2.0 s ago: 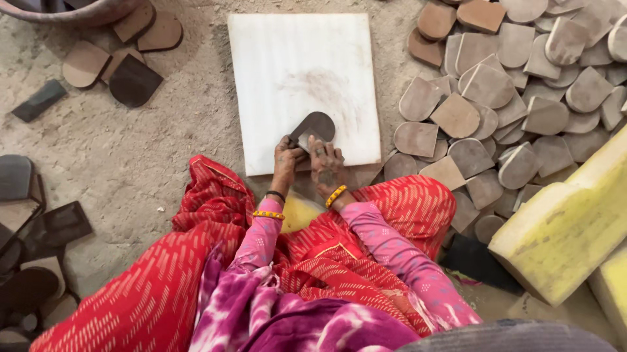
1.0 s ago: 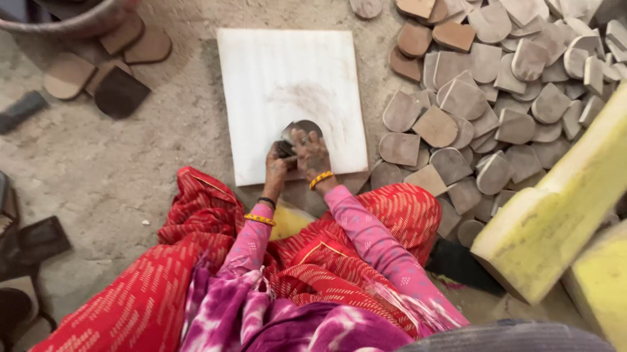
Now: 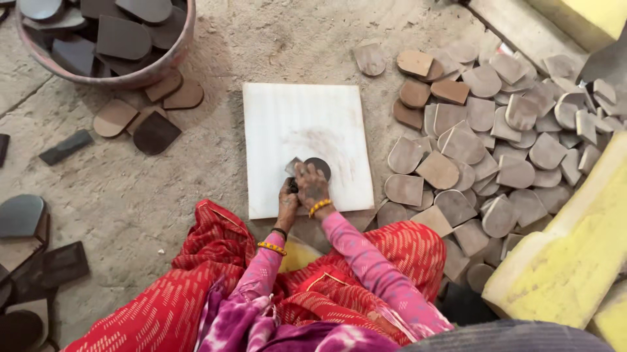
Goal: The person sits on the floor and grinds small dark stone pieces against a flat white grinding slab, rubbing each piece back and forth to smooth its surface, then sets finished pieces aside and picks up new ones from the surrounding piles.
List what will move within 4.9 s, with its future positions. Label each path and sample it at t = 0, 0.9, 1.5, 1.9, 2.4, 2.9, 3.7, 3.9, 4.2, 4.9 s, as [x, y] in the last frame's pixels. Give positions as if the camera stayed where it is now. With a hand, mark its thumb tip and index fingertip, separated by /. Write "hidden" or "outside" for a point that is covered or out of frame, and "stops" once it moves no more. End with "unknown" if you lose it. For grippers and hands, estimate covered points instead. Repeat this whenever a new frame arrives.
dark arch-shaped stone tile: [313, 170] [299, 181] [312, 171] [302, 177] [305, 175] [309, 177] [313, 168] [310, 176] [312, 169] [307, 173]
small grey abrasive pad: [294, 167] [299, 159] [294, 172] [311, 157] [314, 154] [323, 160] [296, 171] [318, 172] [299, 177] [315, 160]
right hand: [304, 180]/[301, 161] [305, 174]/[301, 156] [307, 187]/[301, 168] [310, 171]/[310, 156] [313, 164]/[315, 150] [324, 174]/[321, 156] [308, 183]/[303, 164] [324, 185]/[319, 166] [307, 185]/[306, 168] [318, 177]/[316, 160]

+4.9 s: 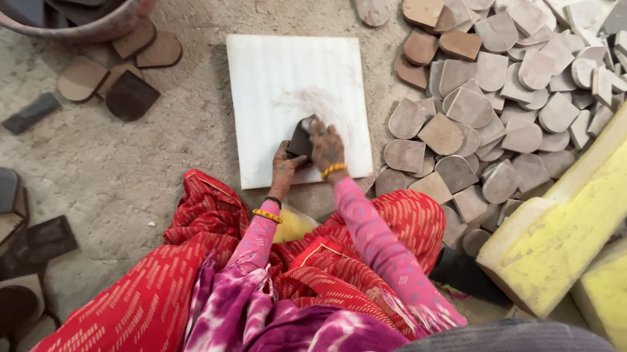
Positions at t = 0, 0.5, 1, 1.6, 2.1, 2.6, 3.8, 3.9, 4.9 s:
dark arch-shaped stone tile: [302, 138] [301, 126] [304, 127] [304, 145] [292, 146] [290, 151] [291, 149] [285, 153] [276, 171]
small grey abrasive pad: [311, 124] [314, 131] [317, 115] [310, 130] [304, 128] [298, 145] [306, 132] [295, 146] [282, 154]
left hand: [306, 156]/[300, 144] [301, 137]/[292, 129] [300, 137]/[299, 127] [303, 149]/[307, 138] [291, 155]/[295, 138] [289, 151]/[299, 139] [288, 158]/[294, 142] [290, 157]/[294, 144] [281, 169]/[279, 168]
right hand: [313, 142]/[311, 124] [321, 144]/[319, 124] [321, 129]/[320, 110] [316, 149]/[312, 121] [309, 147]/[304, 119] [312, 160]/[302, 132] [313, 153]/[304, 126] [310, 161]/[300, 132] [292, 176]/[285, 148]

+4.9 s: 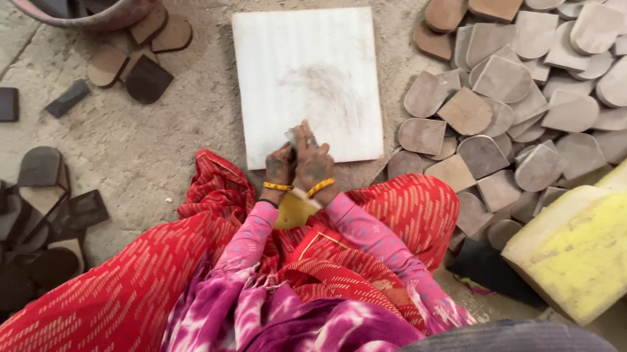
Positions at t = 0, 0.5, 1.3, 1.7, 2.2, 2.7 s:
dark arch-shaped stone tile: [292, 153] [289, 139] [289, 143] [304, 130] [292, 137] [291, 140]
small grey abrasive pad: [295, 135] [295, 119] [294, 128] [311, 109] [295, 117] [292, 128]
left hand: [297, 151]/[296, 149] [292, 147]/[289, 133] [289, 150]/[288, 137] [307, 137]/[308, 119] [300, 139]/[302, 132] [300, 138]/[301, 132]
right hand: [306, 157]/[298, 129] [307, 146]/[297, 116] [304, 142]/[289, 117] [320, 128]/[311, 97] [310, 140]/[301, 110] [306, 151]/[299, 121]

